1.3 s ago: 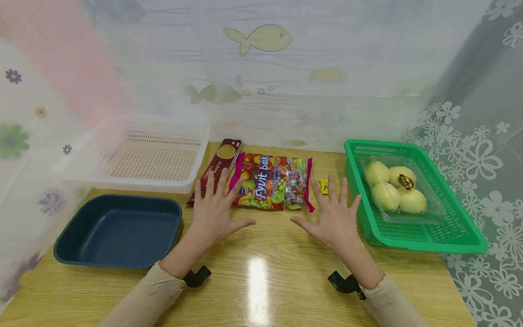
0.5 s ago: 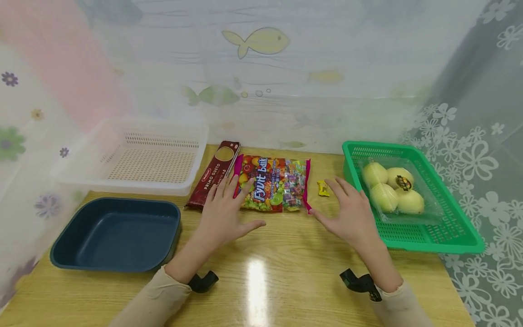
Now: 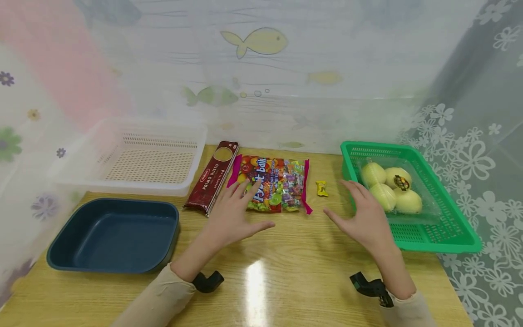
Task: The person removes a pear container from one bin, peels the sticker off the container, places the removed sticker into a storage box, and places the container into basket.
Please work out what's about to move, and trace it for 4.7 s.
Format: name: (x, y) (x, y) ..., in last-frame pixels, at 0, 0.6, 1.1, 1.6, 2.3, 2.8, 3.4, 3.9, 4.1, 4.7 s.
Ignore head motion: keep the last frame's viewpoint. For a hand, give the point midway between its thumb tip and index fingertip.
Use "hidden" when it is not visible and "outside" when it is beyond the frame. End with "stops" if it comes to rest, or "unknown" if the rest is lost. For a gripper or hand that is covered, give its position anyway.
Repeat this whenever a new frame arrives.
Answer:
left hand: (265, 201) (284, 201) (305, 204) (322, 207) (345, 217) (357, 215) (368, 216) stops
right hand: (330, 196) (359, 195) (381, 196) (398, 195) (414, 194) (424, 195) (432, 195) (431, 196) (428, 198) (424, 202)

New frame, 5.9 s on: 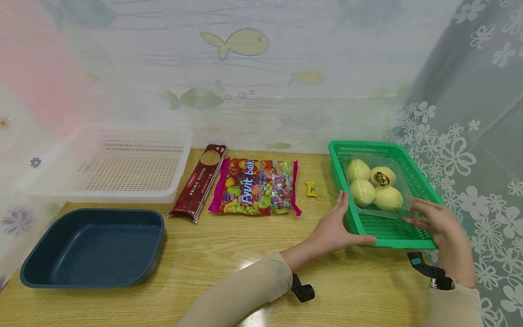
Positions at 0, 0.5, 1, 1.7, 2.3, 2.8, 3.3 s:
right hand: (401, 199) (409, 200) (414, 198) (414, 196) (402, 196) stops

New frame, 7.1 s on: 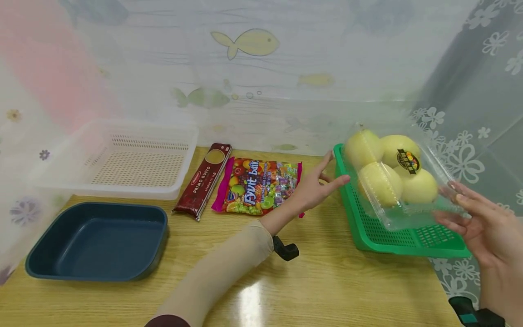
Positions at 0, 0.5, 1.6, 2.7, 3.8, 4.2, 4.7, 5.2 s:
clear plastic container of pears: hidden (396, 188) (381, 204) (371, 176) (365, 172) (363, 175) (362, 181) (354, 185)
left hand: (336, 162) (338, 144) (333, 165) (322, 155) (318, 163) (317, 167) (318, 173) (312, 180)

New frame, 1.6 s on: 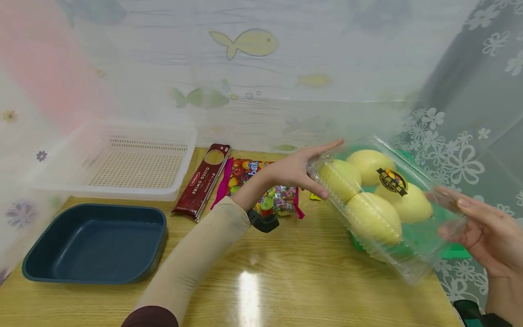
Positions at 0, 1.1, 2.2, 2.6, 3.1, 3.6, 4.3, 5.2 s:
clear plastic container of pears: (382, 204) (372, 176) (366, 173) (363, 176) (362, 182) (355, 186) (339, 190) (300, 209)
left hand: (334, 166) (322, 155) (318, 164) (317, 168) (318, 174) (312, 181) (299, 189) (261, 215)
right hand: (445, 197) (442, 181) (416, 188) (412, 187) (406, 194) (398, 198) (381, 202) (340, 219)

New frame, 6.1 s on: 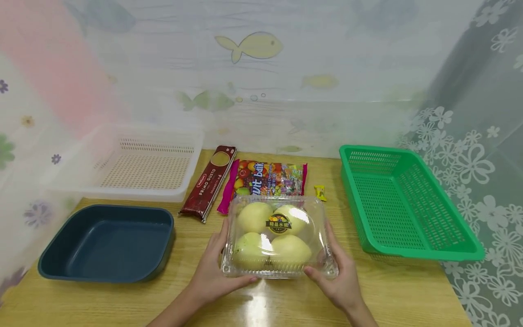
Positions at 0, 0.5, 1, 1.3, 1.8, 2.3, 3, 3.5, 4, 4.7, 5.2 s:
right hand: (312, 245) (306, 255) (303, 252) (304, 251) (304, 251) (306, 249) (317, 234) (305, 220) (278, 217) (275, 228) (281, 240)

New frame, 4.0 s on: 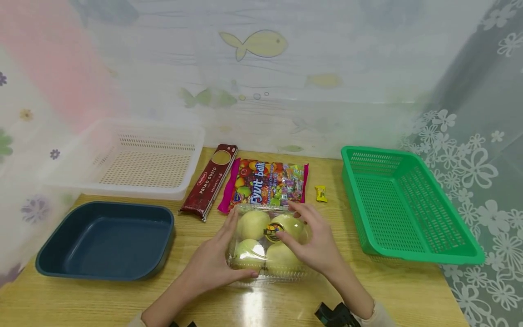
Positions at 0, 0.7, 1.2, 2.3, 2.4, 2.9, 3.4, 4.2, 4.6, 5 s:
right hand: (279, 218) (276, 228) (282, 241) (282, 238) stops

